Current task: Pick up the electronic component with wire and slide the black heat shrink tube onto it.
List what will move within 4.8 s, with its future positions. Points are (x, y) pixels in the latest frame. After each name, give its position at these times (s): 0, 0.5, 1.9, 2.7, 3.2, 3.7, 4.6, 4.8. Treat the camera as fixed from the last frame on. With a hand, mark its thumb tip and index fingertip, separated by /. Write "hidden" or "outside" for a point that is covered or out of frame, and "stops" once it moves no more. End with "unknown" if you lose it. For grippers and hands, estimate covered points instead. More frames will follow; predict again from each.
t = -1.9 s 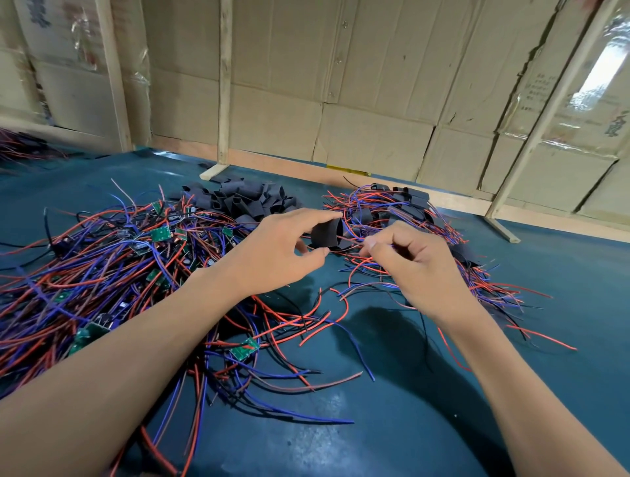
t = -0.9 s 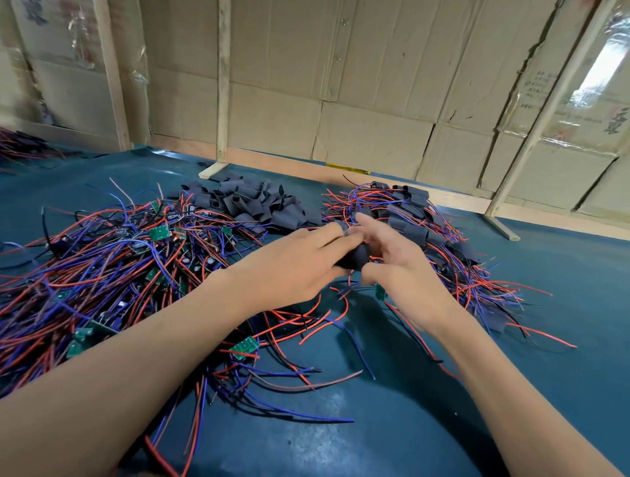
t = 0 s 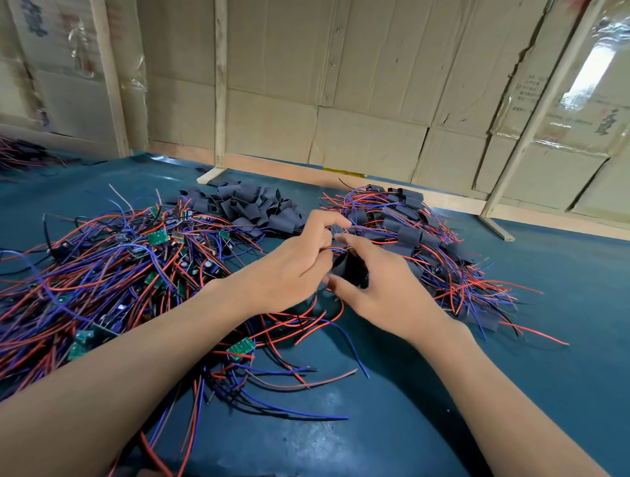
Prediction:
black heat shrink tube: (352, 268) (366, 257) (344, 268) (334, 256) (337, 255) (414, 239) hidden hidden
small green circuit board with wires: (362, 278) (362, 275) (360, 283) (351, 262) (348, 257) (417, 240) hidden hidden
small green circuit board with wires: (241, 348) (241, 348) (241, 348) (241, 348) (241, 348) (241, 348) (242, 345) (271, 332)
left hand: (328, 247)/(349, 224) (334, 251)/(351, 231) (330, 276)/(347, 240) (329, 266)/(335, 224) (335, 272)/(343, 218) (285, 251)/(276, 235) (279, 243)/(285, 249) (285, 236)/(282, 236)
right hand: (324, 274)/(333, 235) (353, 261)/(347, 245) (363, 303)/(334, 263) (359, 265)/(346, 262) (361, 259)/(359, 251) (433, 252)/(422, 230) (278, 326)/(280, 319) (306, 316)/(306, 318)

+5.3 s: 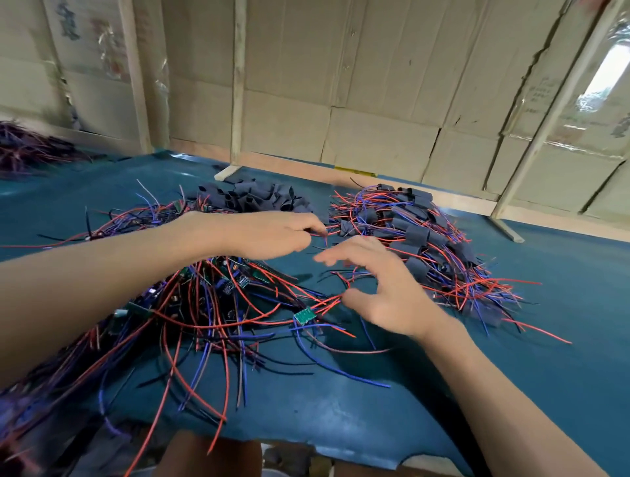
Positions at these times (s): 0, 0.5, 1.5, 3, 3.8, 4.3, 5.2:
black heat shrink tube: hidden hidden (320, 238) (315, 229) (318, 228) (340, 253) hidden
small green circuit board with wires: (304, 316) (341, 267) (368, 258) (405, 246) (401, 246) (364, 265) (339, 274)
left hand: (305, 237)/(327, 235) (336, 222)/(333, 233) (354, 237)/(350, 246) (351, 239)/(340, 208) (360, 233)/(339, 192) (341, 258)/(336, 247) (332, 254)/(330, 249)
right hand: (349, 294)/(319, 267) (345, 279)/(333, 266) (366, 252)/(362, 270) (394, 220)/(381, 235) (384, 227)/(370, 240) (346, 258)/(348, 258) (341, 266)/(340, 262)

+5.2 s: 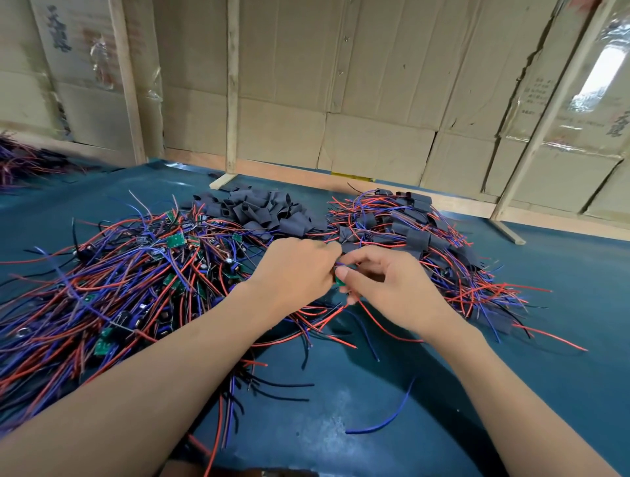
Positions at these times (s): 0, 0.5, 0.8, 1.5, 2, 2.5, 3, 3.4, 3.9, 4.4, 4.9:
black heat shrink tube: hidden hidden hidden hidden hidden hidden (348, 247) (353, 252) (385, 228) hidden hidden
small green circuit board with wires: (340, 282) (337, 269) (345, 271) (343, 264) (344, 271) (354, 262) (362, 253) (363, 257) (387, 230) hidden hidden
left hand: (331, 261)/(329, 256) (338, 264)/(333, 254) (329, 265)/(345, 241) (338, 266)/(360, 229) (322, 268)/(360, 222) (335, 264)/(388, 217) (332, 256)/(344, 222) (331, 258)/(349, 233) (328, 250)/(333, 214) (268, 235)/(250, 222) (244, 214)/(239, 209)
right hand: (341, 273)/(340, 270) (342, 274)/(338, 265) (347, 278)/(348, 269) (352, 273)/(349, 272) (338, 274)/(333, 261) (352, 281)/(354, 269) (369, 262)/(369, 259) (367, 260)/(371, 256) (397, 235)/(396, 230) (402, 250)/(415, 220) (378, 263)/(368, 250)

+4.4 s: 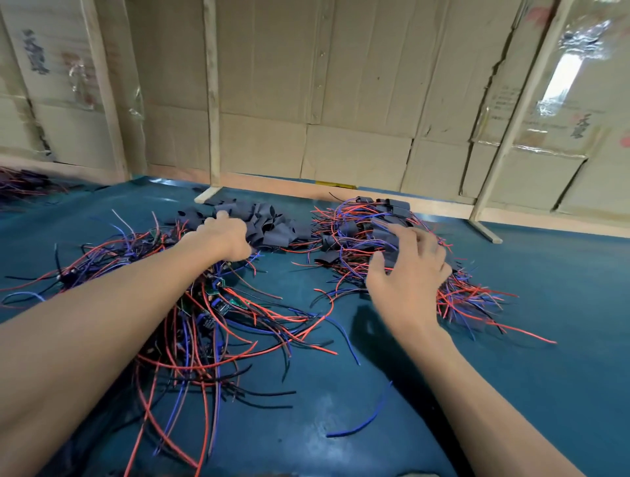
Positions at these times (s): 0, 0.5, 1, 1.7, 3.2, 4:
black heat shrink tube: hidden hidden hidden hidden (296, 202) (299, 247)
small green circuit board with wires: hidden hidden hidden (223, 268) (302, 228) (344, 244)
left hand: (253, 248)/(234, 236) (227, 228)/(223, 223) (306, 244)/(292, 252) (237, 274)/(241, 273) (319, 225)/(316, 221) (318, 224)/(309, 230)
right hand: (379, 257)/(390, 228) (357, 271)/(347, 258) (302, 321)/(306, 321) (317, 304)/(315, 306) (390, 238)/(385, 230) (354, 257)/(353, 255)

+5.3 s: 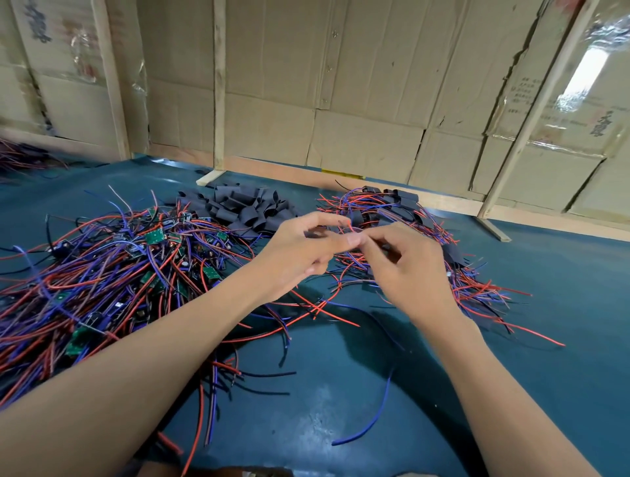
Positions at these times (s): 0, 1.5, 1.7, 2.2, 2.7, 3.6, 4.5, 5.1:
small green circuit board with wires: (379, 248) (359, 273) (361, 274) (362, 272) (368, 249) (363, 250) (326, 260) (333, 257)
left hand: (357, 240)/(351, 228) (324, 257)/(347, 226) (303, 249)/(324, 241) (292, 238)/(309, 224) (305, 239)/(306, 219) (283, 240)/(285, 223) (306, 248)/(328, 217) (327, 256)/(341, 218)
right hand: (363, 236)/(354, 238) (351, 278)/(332, 255) (356, 276)/(348, 239) (355, 281)/(354, 263) (369, 259)/(356, 248) (351, 258)/(350, 244) (327, 261)/(319, 259) (333, 262)/(334, 253)

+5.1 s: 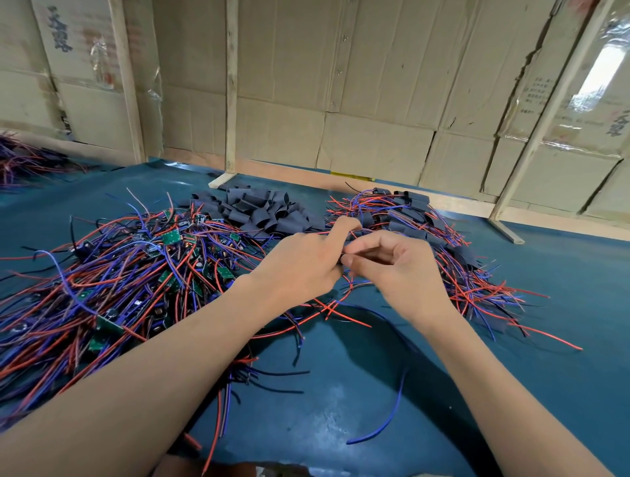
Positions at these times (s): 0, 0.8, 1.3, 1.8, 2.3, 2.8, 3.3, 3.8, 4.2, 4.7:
black heat shrink tube: hidden (356, 262) (427, 242) hidden hidden hidden hidden hidden hidden hidden
small green circuit board with wires: (345, 258) (356, 262) (427, 242) hidden hidden hidden hidden hidden hidden hidden
black heat shrink tube: hidden hidden (339, 247) (346, 247) (322, 232) (355, 234) (369, 238) (405, 231) (395, 232) (344, 268)
small green circuit board with wires: hidden hidden hidden hidden (278, 277) (276, 276) (275, 274) (333, 161) (289, 212) (256, 202)
left hand: (339, 257)/(353, 219) (344, 271)/(365, 213) (328, 261)/(319, 208) (358, 251)/(343, 246) (338, 230)/(337, 221) (358, 259)/(364, 211) (276, 279)/(286, 258) (336, 161)/(350, 157) (291, 195)/(313, 197) (250, 184)/(277, 185)
right hand: (345, 262)/(347, 253) (350, 267)/(345, 258) (445, 243)/(455, 216) (396, 252)/(392, 220) (368, 246)/(364, 231) (351, 244)/(349, 256) (362, 239)/(356, 249) (400, 226)/(392, 242) (379, 232)/(373, 243) (333, 277)/(335, 261)

